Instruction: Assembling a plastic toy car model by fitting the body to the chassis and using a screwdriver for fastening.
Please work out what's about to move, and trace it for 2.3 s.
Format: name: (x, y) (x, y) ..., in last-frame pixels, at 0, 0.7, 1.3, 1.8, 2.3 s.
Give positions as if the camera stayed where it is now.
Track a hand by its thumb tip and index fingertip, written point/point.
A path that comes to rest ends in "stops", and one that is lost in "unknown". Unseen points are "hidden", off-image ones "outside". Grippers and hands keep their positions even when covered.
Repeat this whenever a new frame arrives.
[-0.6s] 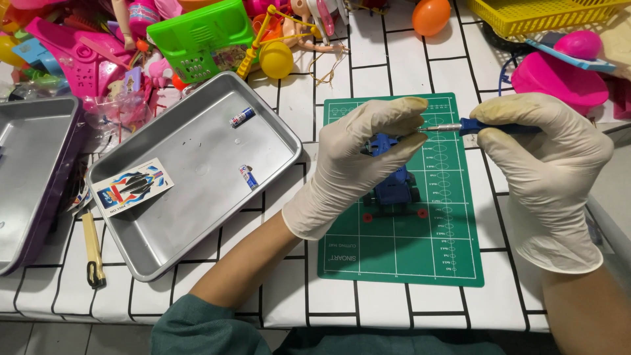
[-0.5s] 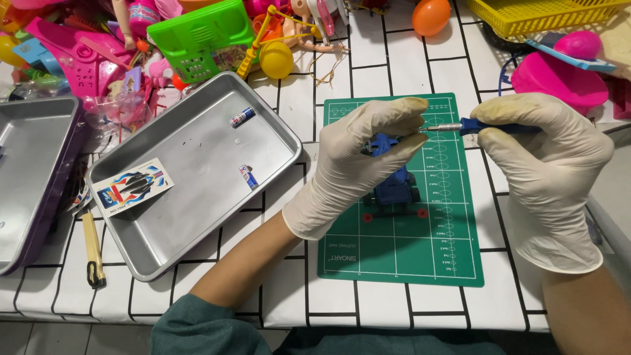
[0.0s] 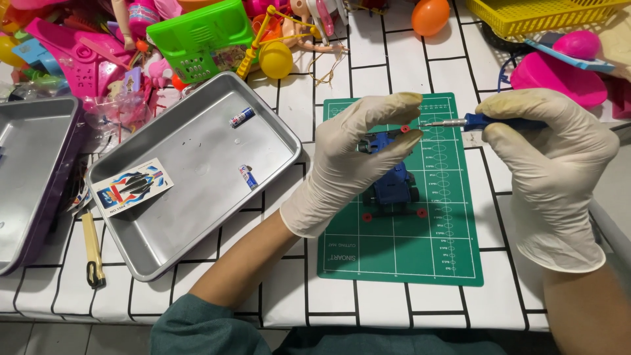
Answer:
blue-handled screwdriver: (483, 122) (470, 104) (421, 102) stops
left hand: (421, 130)/(409, 99) (394, 128)/(390, 101) (393, 138)/(398, 115) stops
right hand: (484, 119)/(497, 101) (466, 103)/(499, 68) (416, 99)/(433, 72) (414, 102)/(429, 78) (412, 104)/(427, 79)

